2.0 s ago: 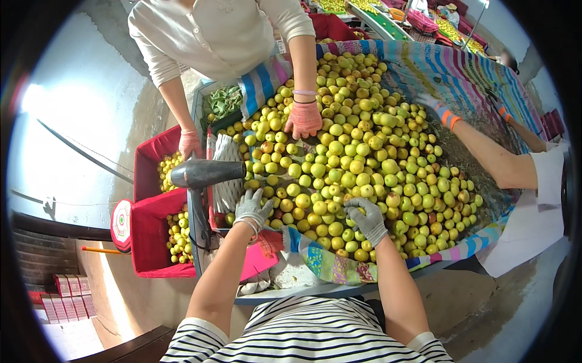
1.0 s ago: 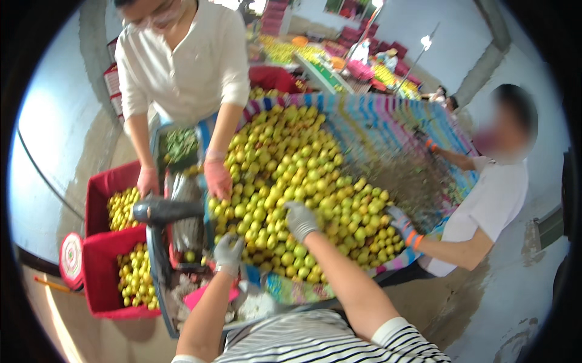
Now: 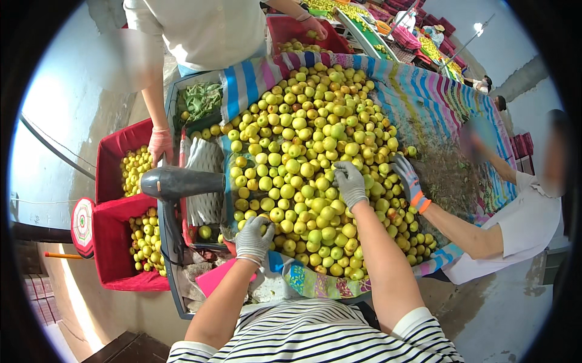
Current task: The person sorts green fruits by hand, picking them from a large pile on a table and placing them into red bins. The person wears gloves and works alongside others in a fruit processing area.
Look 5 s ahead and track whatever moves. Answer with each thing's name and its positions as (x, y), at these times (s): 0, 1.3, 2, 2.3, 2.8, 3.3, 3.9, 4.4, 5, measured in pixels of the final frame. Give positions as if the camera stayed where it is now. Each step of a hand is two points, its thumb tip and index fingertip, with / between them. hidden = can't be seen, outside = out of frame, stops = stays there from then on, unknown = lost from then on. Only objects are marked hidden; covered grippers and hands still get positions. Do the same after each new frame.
large yellow-green fruit: hidden (276, 213) (216, 252) (165, 267) hidden hidden hidden hidden hidden
left hand: (272, 226)/(265, 224) (279, 226)/(273, 224) (203, 242)/(209, 236) (153, 257)/(160, 256) (203, 247)/(200, 234) (239, 223)/(228, 203) (303, 253)/(307, 244) (313, 264)/(310, 252) (333, 205)/(328, 184)
right hand: (336, 172)/(334, 166) (269, 226)/(270, 202) (257, 218)/(242, 194) (336, 267)/(322, 251) (291, 249)/(280, 236) (258, 242)/(252, 219) (375, 258)/(396, 243) (356, 271)/(363, 250) (351, 251)/(337, 239)

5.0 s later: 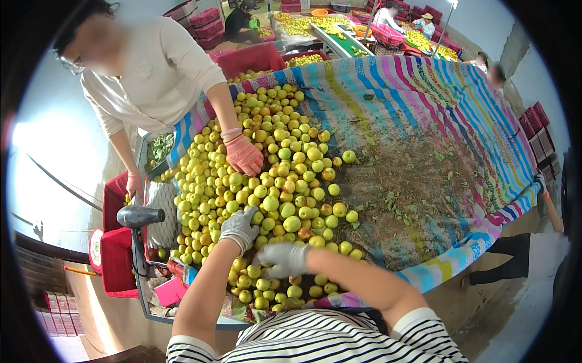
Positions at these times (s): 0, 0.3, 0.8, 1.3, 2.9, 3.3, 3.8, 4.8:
large green fruit: (257, 218) (257, 221) (194, 266) (189, 274) (202, 263) (201, 261) (203, 259) (181, 278)
left hand: (257, 230)/(254, 209) (254, 232)/(257, 212) (202, 270)/(187, 258) (196, 275)/(182, 265) (210, 261)/(195, 255) (209, 258)/(193, 252) (210, 256)/(194, 250) (188, 279)/(181, 270)
right hand: (266, 276)/(256, 263) (342, 150)/(348, 140) (254, 190)/(259, 173) (320, 245)/(308, 223) (273, 270)/(254, 255) (256, 234)/(239, 207) (297, 299)/(282, 298) (269, 211)/(276, 188)

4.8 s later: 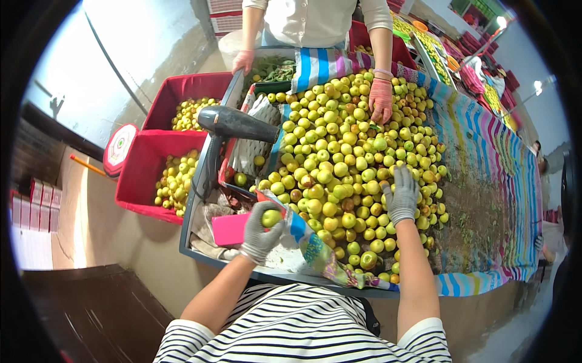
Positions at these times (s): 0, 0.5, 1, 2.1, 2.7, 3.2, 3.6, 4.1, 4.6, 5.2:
large green fruit: (271, 218) (252, 182) (255, 180) (262, 178) (258, 178) (254, 176) (250, 178) (253, 179) (248, 177) (246, 174)
left hand: (282, 222)/(276, 208) (262, 182)/(252, 171) (263, 180)/(255, 171) (271, 179)/(260, 169) (266, 180)/(256, 170) (264, 177)/(254, 169) (261, 179)/(251, 170) (262, 179)/(252, 169) (258, 179)/(249, 169) (257, 175)/(247, 165)
right hand: (383, 184)/(397, 168) (297, 211)/(290, 198) (291, 154)/(288, 131) (294, 150)/(295, 148) (370, 191)/(384, 168) (311, 197)/(329, 171) (265, 166)/(271, 145) (403, 144)/(417, 135) (329, 135)/(349, 126) (366, 153)/(374, 138)

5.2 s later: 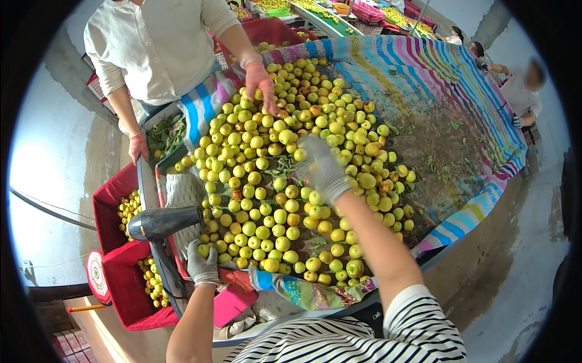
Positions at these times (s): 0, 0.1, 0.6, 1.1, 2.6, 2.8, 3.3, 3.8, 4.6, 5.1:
large green fruit: (204, 250) (204, 250) (200, 248) (199, 244) (198, 240) (186, 240) (184, 307) (159, 303) hidden hidden
left hand: (213, 246)/(200, 242) (213, 246)/(200, 242) (209, 245)/(197, 240) (209, 241)/(198, 237) (206, 236)/(196, 232) (193, 232)/(189, 231) (165, 306)/(175, 297) (147, 299)/(153, 296) (242, 279)/(244, 265) (242, 281)/(238, 273)
right hand: (296, 169)/(296, 148) (366, 134)/(376, 125) (307, 180)/(326, 158) (237, 248)/(238, 224) (401, 262)/(390, 254) (406, 269)/(403, 266) (393, 294)/(390, 290) (390, 292)/(392, 289) (388, 292)/(391, 287) (396, 303)/(399, 299)

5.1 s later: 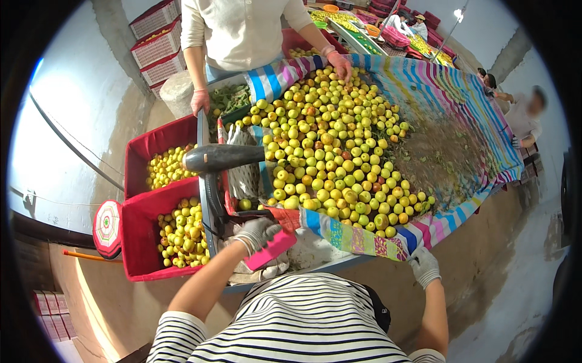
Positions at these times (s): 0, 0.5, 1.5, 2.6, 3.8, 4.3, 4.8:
colorful striped cloth: (391, 145) (389, 139) (383, 135) (391, 138) (385, 141) stops
left hand: (279, 228)/(274, 224) (285, 227)/(283, 234) (298, 172)/(293, 159) (298, 218)/(301, 207) (365, 271)/(369, 272) (364, 273)/(370, 271) (360, 270)/(367, 269)
right hand: (412, 262)/(415, 258) (341, 243)/(343, 221) (311, 262)/(311, 261) (312, 257)/(310, 251) (391, 207)/(402, 195) (360, 192)/(373, 174) (349, 170)/(349, 159)

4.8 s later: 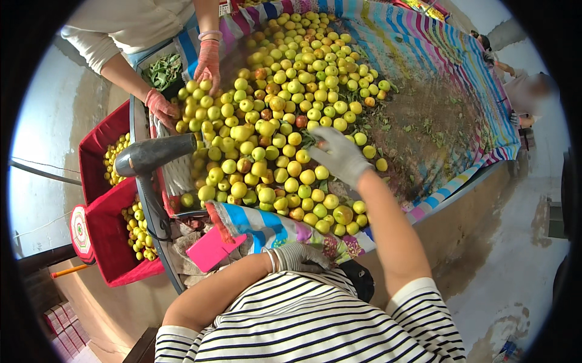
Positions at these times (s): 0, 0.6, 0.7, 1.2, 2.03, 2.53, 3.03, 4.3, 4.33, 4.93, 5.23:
left hand: (320, 272)/(329, 270) (343, 230)/(353, 217) (344, 230)/(355, 216) (269, 190)/(259, 173) (203, 193)/(196, 177) (232, 171)/(219, 156) (231, 171)/(217, 154) (148, 227)/(147, 228) (147, 229)/(144, 229) (199, 199)/(194, 197) (201, 195)/(198, 202)
right hand: (308, 151)/(312, 133) (377, 222)/(367, 191) (370, 224)/(358, 194) (321, 221)/(318, 175) (291, 216)/(304, 176) (281, 215)/(289, 192) (265, 184)/(270, 172) (318, 176)/(326, 139) (312, 177)/(321, 140) (221, 171)/(216, 145) (384, 74)/(396, 65)

